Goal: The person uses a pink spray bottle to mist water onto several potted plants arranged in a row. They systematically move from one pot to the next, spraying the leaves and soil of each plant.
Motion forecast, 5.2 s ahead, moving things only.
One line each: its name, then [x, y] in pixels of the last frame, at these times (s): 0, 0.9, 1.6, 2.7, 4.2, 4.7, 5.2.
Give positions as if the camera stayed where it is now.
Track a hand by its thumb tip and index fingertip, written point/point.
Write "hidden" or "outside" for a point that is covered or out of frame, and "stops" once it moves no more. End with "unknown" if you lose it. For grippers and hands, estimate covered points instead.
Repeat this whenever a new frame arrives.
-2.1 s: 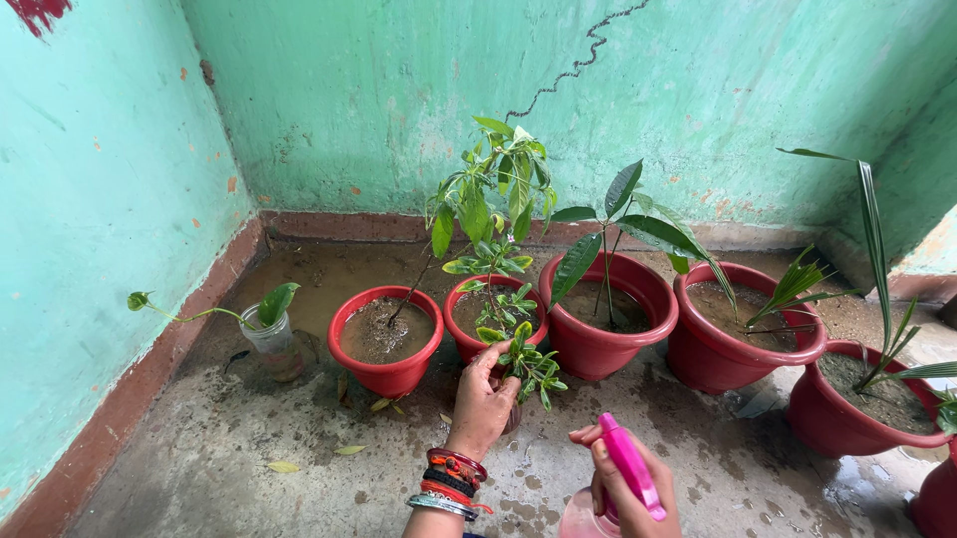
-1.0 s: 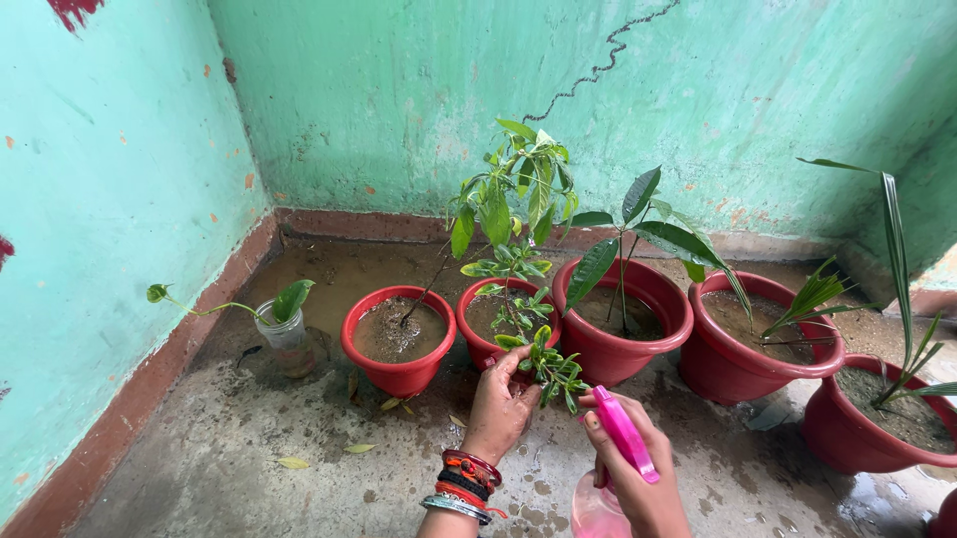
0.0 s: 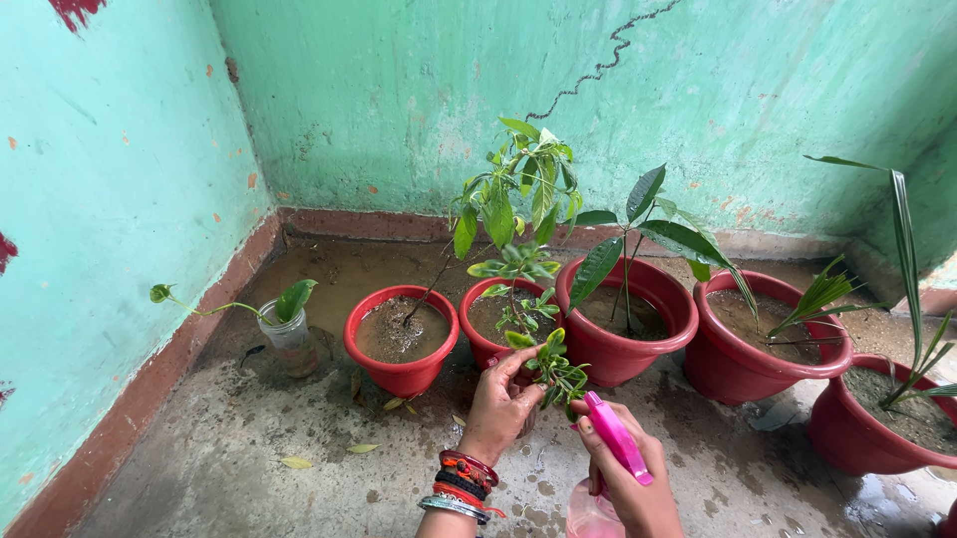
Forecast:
pink spray bottle: [603, 478] [611, 477] [637, 459] [662, 491] [646, 485] [669, 492] [693, 457]
left hand: [545, 385]/[550, 348] [517, 348]/[496, 317] [490, 269]/[489, 271] [523, 342]/[526, 324] [517, 347]/[516, 340] [528, 316]/[514, 296] [529, 345]/[517, 325]
right hand: [583, 424]/[574, 410] [588, 437]/[580, 426] [606, 438]/[594, 425] [626, 460]/[615, 456] [618, 430]/[617, 426] [651, 425]/[643, 420] [673, 380]/[661, 372]

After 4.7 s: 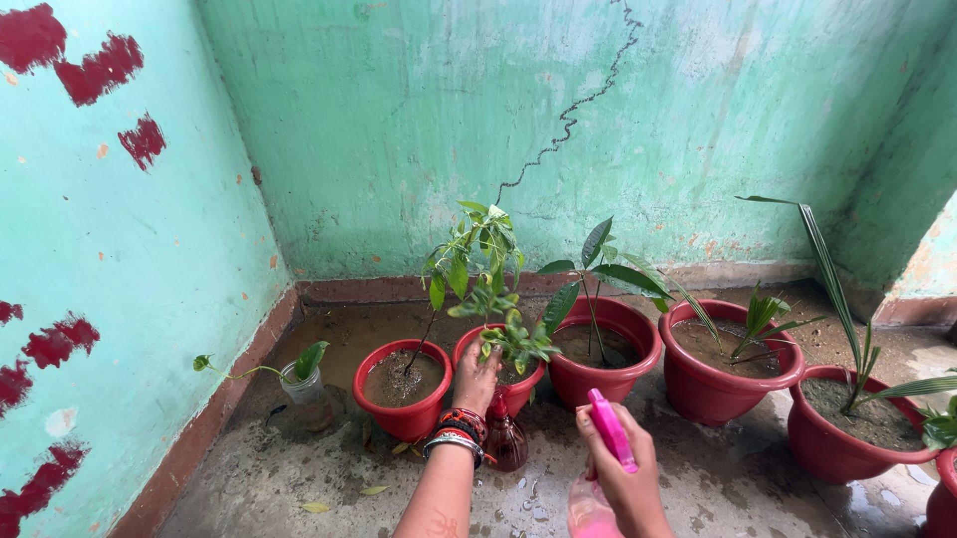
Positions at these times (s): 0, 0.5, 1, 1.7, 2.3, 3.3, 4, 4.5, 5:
pink spray bottle: [600, 474] [613, 442] [582, 405] [549, 381] [559, 396] [588, 415] [535, 406] [560, 422] [565, 426]
left hand: [501, 348]/[491, 333] [499, 371]/[492, 357] [597, 457]/[581, 372] [571, 422]/[555, 367] [581, 445]/[564, 367] [457, 259]/[427, 230] [464, 310]/[462, 295] [447, 289]/[431, 267] [467, 244]/[459, 222]
right hand: [581, 420]/[578, 419] [591, 381]/[586, 377] [564, 340]/[553, 337] [551, 361]/[540, 353] [539, 347]/[535, 331] [567, 354]/[559, 353] [503, 337]/[501, 346] [530, 351]/[524, 358] [539, 356]/[530, 361]

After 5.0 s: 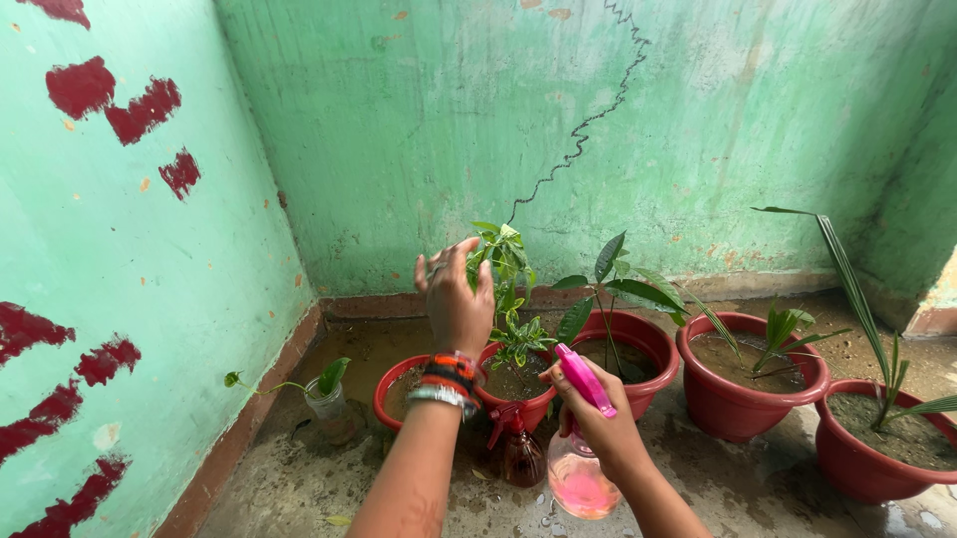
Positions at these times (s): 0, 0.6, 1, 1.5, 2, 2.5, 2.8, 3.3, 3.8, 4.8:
pink spray bottle: [583, 442] [601, 456] [604, 462] [606, 469] [605, 474] [603, 473] [602, 472] [592, 436] [586, 415] [597, 437]
left hand: [481, 263]/[473, 241] [494, 265]/[494, 242] [510, 287]/[505, 274] [515, 302]/[509, 287] [507, 307]/[512, 293] [496, 304]/[496, 294] [493, 300]/[489, 293] [493, 304]/[490, 295] [493, 304]/[490, 295] [485, 300]/[477, 276]
right hand: [555, 372]/[547, 377] [574, 383]/[564, 383] [576, 391]/[569, 393] [577, 396]/[566, 402] [575, 402]/[564, 407] [577, 402]/[564, 407] [575, 401]/[564, 404] [558, 365]/[551, 371] [554, 345]/[548, 354] [564, 368]/[557, 373]

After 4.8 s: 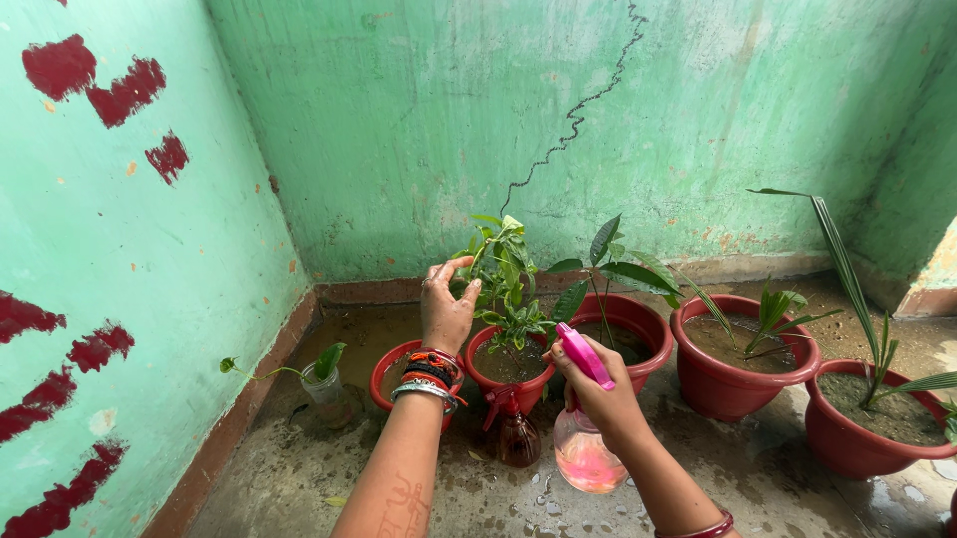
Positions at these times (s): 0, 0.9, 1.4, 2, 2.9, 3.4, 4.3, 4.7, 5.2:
pink spray bottle: [588, 418] [560, 413] [531, 389] [545, 399] [531, 410] [531, 418] [458, 449] [443, 441] [374, 419]
left hand: [477, 283]/[469, 260] [444, 292]/[443, 278] [454, 330]/[451, 315] [504, 418]/[500, 404] [564, 466]/[529, 399] [563, 459]/[533, 401] [406, 393]/[442, 392] [389, 395]/[418, 397] [324, 419]/[370, 412]
right hand: [555, 350]/[548, 356] [529, 348]/[524, 352] [507, 324]/[503, 333] [526, 339]/[524, 347] [513, 367]/[515, 362] [509, 379]/[513, 373] [435, 400]/[447, 391] [418, 394]/[428, 383] [333, 377]/[339, 377]

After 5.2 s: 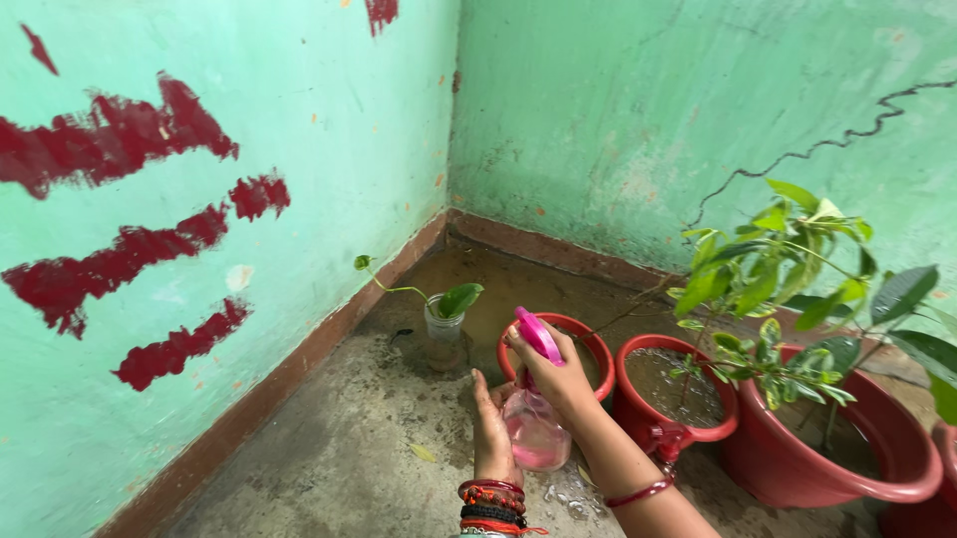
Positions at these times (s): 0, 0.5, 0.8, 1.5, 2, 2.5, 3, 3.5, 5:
pink spray bottle: [535, 400] [527, 399] [543, 400] [651, 439] [668, 447] [675, 441] [745, 406] [779, 414] [786, 498]
left hand: [475, 375]/[520, 384] [459, 373]/[516, 378] [469, 367]/[534, 375] [583, 372]/[646, 414] [602, 385]/[663, 421] [600, 384]/[660, 405] [606, 382]/[659, 399] [613, 386]/[668, 404] [640, 397]/[683, 415]
right hand: [512, 337]/[510, 336] [497, 331]/[502, 340] [521, 338]/[523, 334] [638, 375]/[638, 361] [665, 380]/[660, 384] [677, 375]/[672, 374] [770, 330]/[751, 330] [825, 337]/[806, 336] [805, 413]/[787, 411]

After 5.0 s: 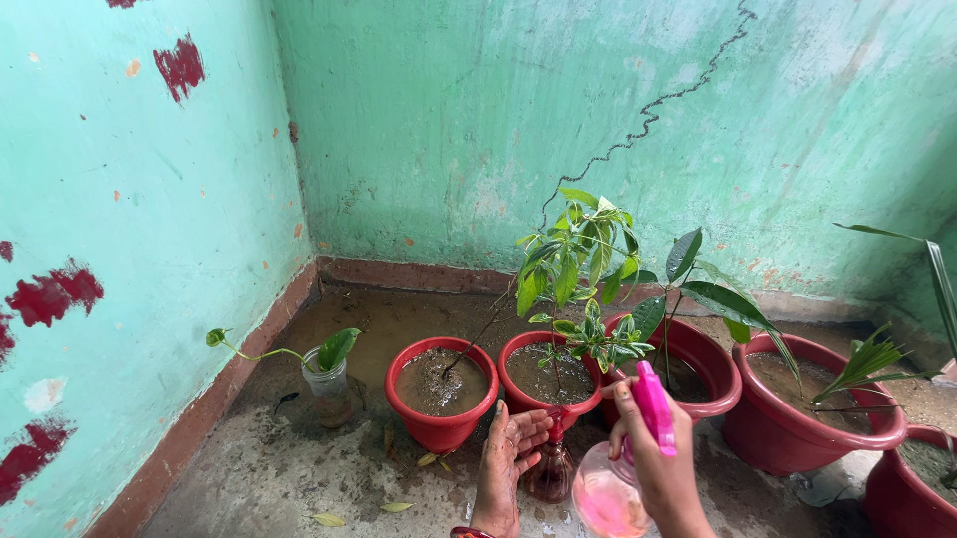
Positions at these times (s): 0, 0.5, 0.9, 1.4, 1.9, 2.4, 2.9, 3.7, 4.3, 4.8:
pink spray bottle: [621, 463] [656, 464] [738, 493] [821, 521] [827, 534] outside outside [793, 523] [832, 517] [829, 520]
left hand: [500, 408]/[545, 413] [509, 412]/[549, 420] [522, 438]/[556, 449] [528, 452]/[550, 460] [675, 413]/[658, 399] [624, 335]/[605, 326] [673, 376]/[668, 368] [688, 391]/[676, 383] stops
right hand: [620, 386]/[611, 388] [654, 392]/[632, 392] [732, 419]/[715, 415] [809, 440]/[788, 447] [813, 477]/[796, 479] [809, 494]/[790, 493] [803, 487]/[787, 488] [774, 468]/[762, 474] [825, 461]/[802, 458] [811, 464]/[796, 462]

